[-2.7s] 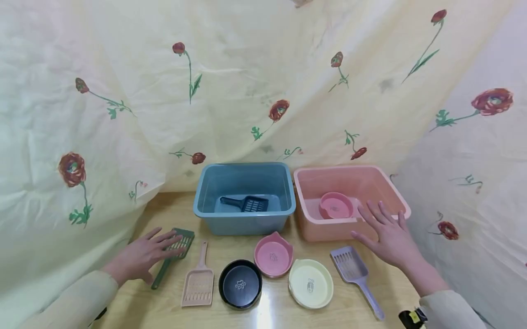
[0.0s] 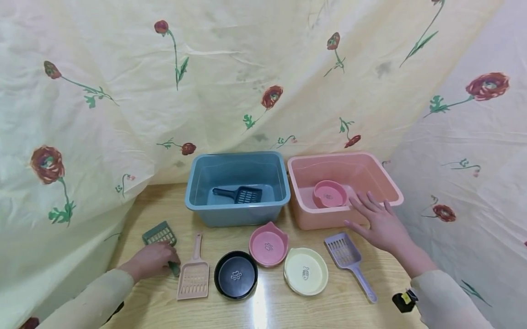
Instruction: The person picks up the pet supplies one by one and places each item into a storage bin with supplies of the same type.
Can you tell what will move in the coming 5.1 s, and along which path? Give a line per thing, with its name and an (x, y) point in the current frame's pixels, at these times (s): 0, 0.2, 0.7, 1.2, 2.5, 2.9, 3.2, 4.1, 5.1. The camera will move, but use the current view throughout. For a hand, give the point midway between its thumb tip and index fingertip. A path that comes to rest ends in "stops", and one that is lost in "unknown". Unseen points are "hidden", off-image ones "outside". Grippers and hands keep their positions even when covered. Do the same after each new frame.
green litter scoop: (164, 244) (160, 243) (158, 243) (162, 249) (153, 234) (172, 214) (201, 195) (232, 180) (237, 174)
left hand: (182, 268) (183, 264) (183, 255) (179, 254) (181, 222) (201, 206) (217, 196) (246, 163) (238, 151)
right hand: (356, 212) (353, 207) (346, 201) (348, 207) stops

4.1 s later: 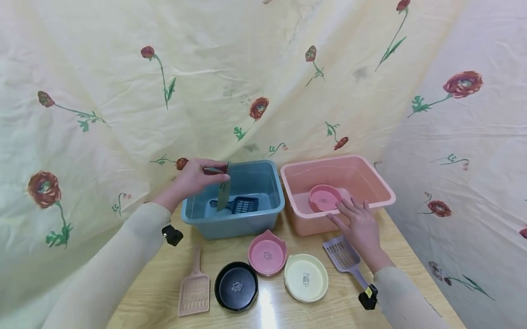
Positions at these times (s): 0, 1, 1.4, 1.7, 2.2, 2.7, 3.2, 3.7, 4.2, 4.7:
green litter scoop: (224, 190) (229, 184) (233, 205) stops
left hand: (237, 172) (229, 162) (226, 168) (226, 170) (207, 192) (194, 233) (198, 253) (202, 258) (202, 263) (199, 265)

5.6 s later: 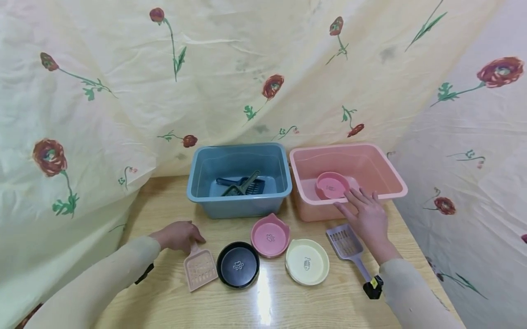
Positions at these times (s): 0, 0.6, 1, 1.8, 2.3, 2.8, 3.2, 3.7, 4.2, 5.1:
pink litter scoop: (198, 260) (196, 262) (193, 263) (195, 260) (198, 257) (210, 248) (233, 238) (245, 195) (237, 151) (238, 138)
left hand: (205, 246) (198, 249) (195, 252) (195, 249) (199, 247) (209, 238) (230, 232) (245, 201) (244, 163) (249, 152)

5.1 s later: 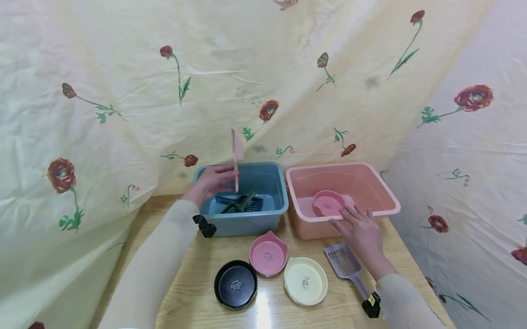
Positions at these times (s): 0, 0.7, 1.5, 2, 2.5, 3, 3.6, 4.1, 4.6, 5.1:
pink litter scoop: (236, 155) (236, 198) stops
left hand: (246, 169) (235, 178) (222, 198) (221, 213) stops
right hand: (343, 214) (342, 215) (341, 214) (342, 214) (344, 216) (344, 217) (355, 233) (364, 260) (366, 274) (365, 282)

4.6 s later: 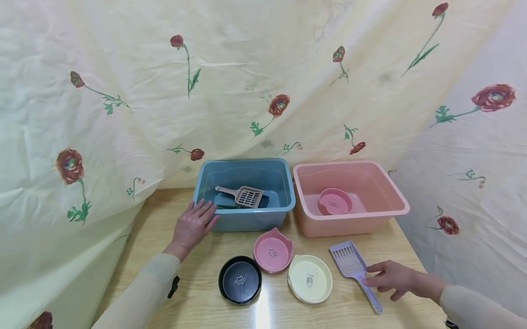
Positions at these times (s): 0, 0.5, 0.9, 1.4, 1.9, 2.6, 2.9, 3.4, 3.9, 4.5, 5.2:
purple litter scoop: (354, 271) (354, 270) (354, 270) (350, 269) (348, 270) (349, 269) (348, 269) (350, 271) (350, 271) (353, 270) (362, 263)
right hand: (374, 275) (372, 283) (372, 286) (369, 284) (367, 290) (365, 278) (360, 283) (365, 286) (362, 285) (361, 289) (359, 280)

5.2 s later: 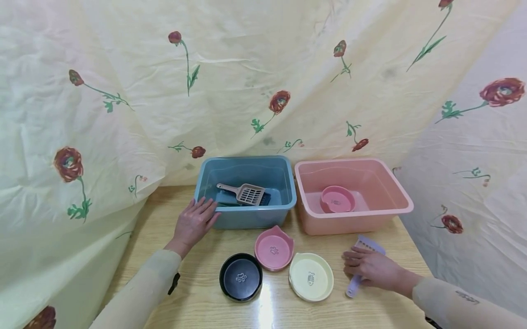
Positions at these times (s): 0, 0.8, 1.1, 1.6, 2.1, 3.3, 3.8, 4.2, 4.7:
purple litter scoop: (364, 262) (364, 262) (362, 262) (356, 263) (350, 254) (292, 215) (268, 178) (257, 170) (250, 176)
right hand: (361, 279) (360, 281) (359, 282) (353, 283) (351, 269) (299, 203) (277, 157) (267, 146) (262, 152)

